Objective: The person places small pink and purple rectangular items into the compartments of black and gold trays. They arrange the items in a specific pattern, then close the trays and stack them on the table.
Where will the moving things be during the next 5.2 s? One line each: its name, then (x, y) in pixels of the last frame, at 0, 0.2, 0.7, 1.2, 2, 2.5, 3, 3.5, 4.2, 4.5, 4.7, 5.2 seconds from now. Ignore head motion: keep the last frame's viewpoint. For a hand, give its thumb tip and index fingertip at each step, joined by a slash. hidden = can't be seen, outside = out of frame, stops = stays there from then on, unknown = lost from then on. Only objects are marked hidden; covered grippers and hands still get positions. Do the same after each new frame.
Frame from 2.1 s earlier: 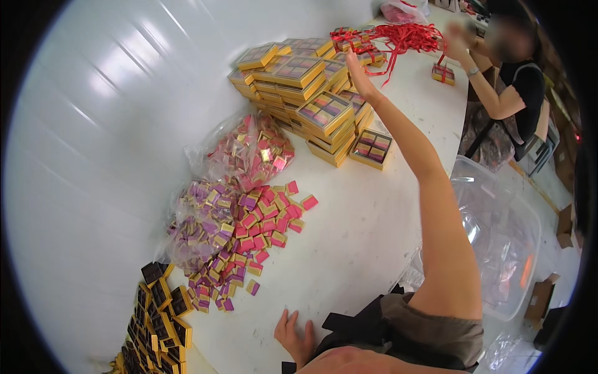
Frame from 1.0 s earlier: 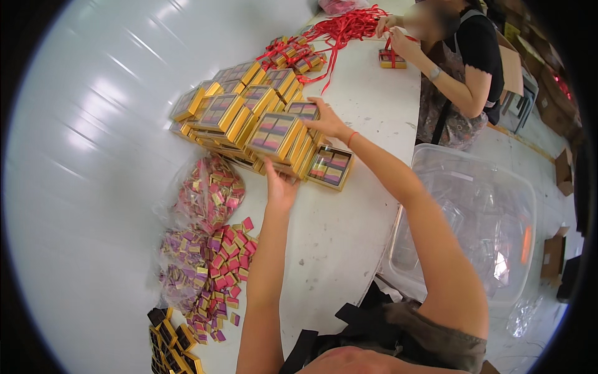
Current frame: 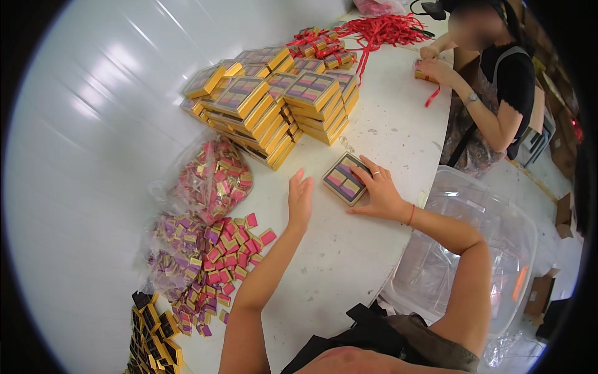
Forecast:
filled gold box with clear lid: (348, 179) (346, 165) (299, 62) (295, 67) (295, 67) hidden hidden hidden hidden hidden hidden hidden
black and gold tray: hidden hidden hidden hidden hidden hidden (171, 362) (186, 353) (253, 338) (255, 298) stops
black and gold tray: hidden hidden hidden hidden hidden hidden hidden hidden (278, 343) (280, 325) stops
clear plastic lid: hidden hidden hidden hidden (467, 281) hidden hidden hidden (205, 238) stops
left hand: (309, 178)/(303, 170) (311, 195)/(301, 182) (320, 197)/(312, 184) (319, 194)/(314, 185) (261, 321)/(263, 312) (245, 361)/(244, 355) (175, 352)/(160, 360) (197, 355)/(183, 354) outside (231, 358)/(219, 351) (238, 330)/(223, 315) (257, 347)/(240, 326)
right hand: (352, 208)/(352, 164) (352, 188)/(351, 152) (297, 62)/(306, 54) (403, 111)/(395, 101) (458, 289)/(474, 276) (464, 271)/(468, 263) (466, 259)/(462, 247) (496, 236)/(490, 222) (253, 242)/(249, 210) (496, 235)/(502, 222) (507, 261)/(519, 252) (494, 284)/(507, 278)

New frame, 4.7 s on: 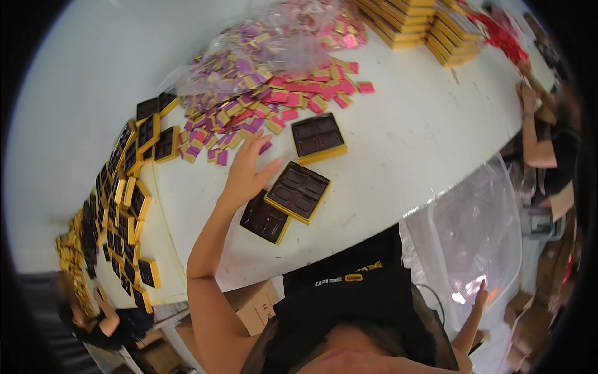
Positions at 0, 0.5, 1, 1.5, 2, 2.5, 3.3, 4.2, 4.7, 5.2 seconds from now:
black and gold tray: (297, 192) (297, 192) (297, 192) (297, 192) (297, 192) (297, 192) (338, 199) (350, 142) (346, 157) (346, 157)
black and gold tray: (265, 218) (265, 218) (265, 218) (265, 218) (265, 218) (265, 218) (273, 213) (266, 192) (257, 210) (257, 210)
clear plastic lid: hidden (463, 293) (466, 281) (464, 275) (471, 268) (495, 189) (369, 61) stops
purple and gold chocolate: hidden hidden hidden hidden hidden hidden hidden (274, 135) (276, 132) (261, 151)
pink and gold chocolate: hidden hidden hidden hidden hidden hidden hidden hidden (282, 107) (276, 126)
left hand: (278, 164)/(269, 139) (311, 187)/(307, 150) (220, 187)/(219, 168) (222, 206)/(224, 190) (231, 205)/(219, 189) (302, 206)/(301, 183) (292, 234)/(263, 196) (273, 216)/(268, 180) (283, 136)/(272, 131) (263, 154)/(259, 147)
right hand: (487, 278)/(496, 280) (468, 287)/(476, 293) (468, 288)/(471, 278) (463, 279)/(468, 258) (458, 280)/(467, 254) (506, 199)/(501, 163) (352, 216)/(342, 190) (372, 160)/(349, 142) (281, 117)/(281, 111) (272, 132)/(274, 128)

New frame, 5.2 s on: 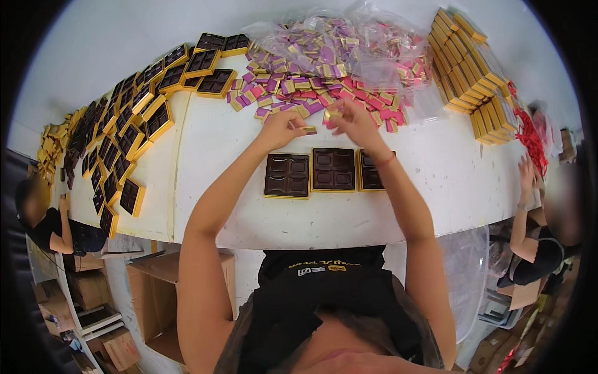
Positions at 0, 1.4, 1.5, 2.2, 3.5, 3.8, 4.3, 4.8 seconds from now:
purple and gold chocolate: (307, 131) (276, 171) stops
pink and gold chocolate: (332, 117) (298, 173) stops
purple and gold chocolate: hidden (293, 111) (293, 113) (326, 156) (331, 165) stops
purple and gold chocolate: hidden (310, 113) (310, 112) (346, 159) (363, 167) (365, 122) stops
pink and gold chocolate: hidden hidden hidden hidden hidden (359, 108) (356, 113) (344, 159)
left hand: (303, 135)/(302, 127) (293, 118)/(294, 107) (295, 120)/(296, 110) (323, 159)/(326, 152) (325, 168)/(325, 164) (327, 173)/(325, 166) (324, 177)/(326, 166) (321, 181)/(322, 170)
right hand: (328, 120)/(331, 117) (311, 115)/(308, 107) (311, 114)/(309, 105) (348, 160)/(349, 156) (366, 167)/(361, 158) (367, 116)/(366, 115) (361, 111)/(358, 113) (349, 154)/(346, 150)

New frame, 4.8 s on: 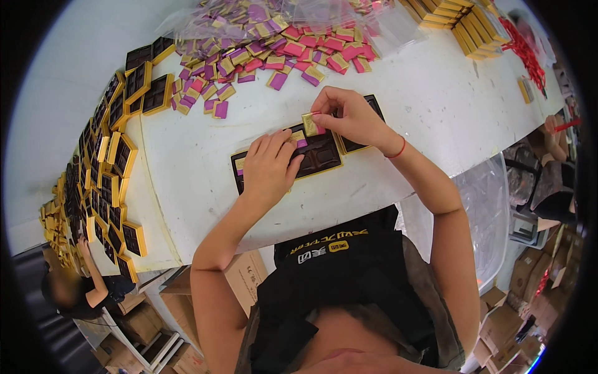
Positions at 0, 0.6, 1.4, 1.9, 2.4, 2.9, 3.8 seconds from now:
purple and gold chocolate: (313, 76) (313, 76) (315, 78) (347, 115) (354, 116) (349, 117) (349, 117)
pink and gold chocolate: (313, 124) (315, 136) stops
pink and gold chocolate: hidden (338, 64) (344, 69) (366, 110) (369, 112) stops
purple and gold chocolate: hidden hidden hidden hidden hidden (318, 54) (295, 90)
pink and gold chocolate: hidden hidden hidden hidden hidden (355, 58) (361, 90)
left hand: (297, 157)/(293, 145) (298, 158)/(293, 145) (307, 87)/(307, 71) (340, 114)/(334, 110) (356, 144)/(347, 124) (328, 57)/(321, 49) (291, 93)/(286, 90)
right hand: (318, 116)/(312, 113) (325, 135)/(319, 131) (344, 68)/(340, 65) (367, 106)/(357, 100) (367, 149)/(366, 112) (354, 64)/(361, 61) (369, 94)/(363, 87)

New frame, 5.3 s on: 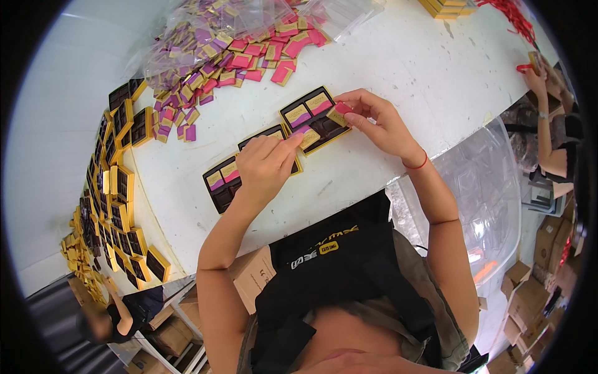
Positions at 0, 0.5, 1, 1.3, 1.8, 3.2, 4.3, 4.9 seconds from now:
pink and gold chocolate: (340, 113) (350, 106) (349, 111) (336, 120) (328, 130) stops
pink and gold chocolate: hidden hidden hidden hidden hidden (215, 167) (228, 197) (231, 202)
purple and gold chocolate: hidden hidden hidden hidden hidden (233, 59) (226, 125) (233, 177)
left hand: (291, 146)/(296, 139) (299, 143)/(302, 134) (311, 135)/(317, 113) (309, 156)/(310, 131) (312, 155)/(313, 141) (209, 171)/(203, 151) (226, 197)/(225, 185) (242, 212)/(231, 197)
right hand: (348, 116)/(335, 100) (354, 108)/(343, 92) (352, 112)/(349, 103) (343, 120)/(338, 112) (344, 139)/(338, 129) (235, 66)/(234, 49) (234, 104)/(227, 108) (246, 164)/(236, 161)

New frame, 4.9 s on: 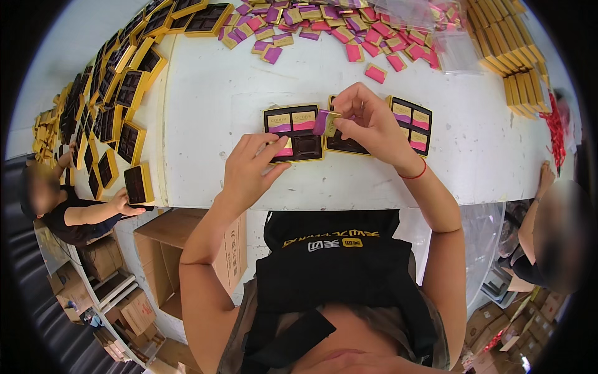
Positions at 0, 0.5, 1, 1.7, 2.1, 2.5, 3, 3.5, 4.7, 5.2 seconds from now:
purple and gold chocolate: (327, 123) (309, 148) stops
pink and gold chocolate: hidden hidden (352, 43) (346, 121) (365, 128) (369, 143) (342, 149) stops
purple and gold chocolate: (271, 54) (271, 54) (271, 54) (271, 54) (271, 54) (271, 54) (271, 54) (277, 53) (381, 143) (368, 152)
left hand: (284, 163)/(286, 141) (293, 165)/(299, 147) (304, 163)/(312, 145) (330, 171)/(339, 153) (339, 170)/(347, 158) (339, 169)/(344, 161) (339, 168)/(348, 154) (343, 166)/(346, 161) (355, 186)/(351, 180) (342, 171)/(349, 166)
right hand: (337, 120)/(327, 110) (312, 142)/(305, 136) (349, 51)/(351, 43) (353, 119)/(345, 107) (374, 132)/(370, 104) (374, 154)/(377, 138) (364, 140)/(348, 126) (277, 57)/(273, 44) (386, 154)/(382, 144) (377, 170)/(373, 154)

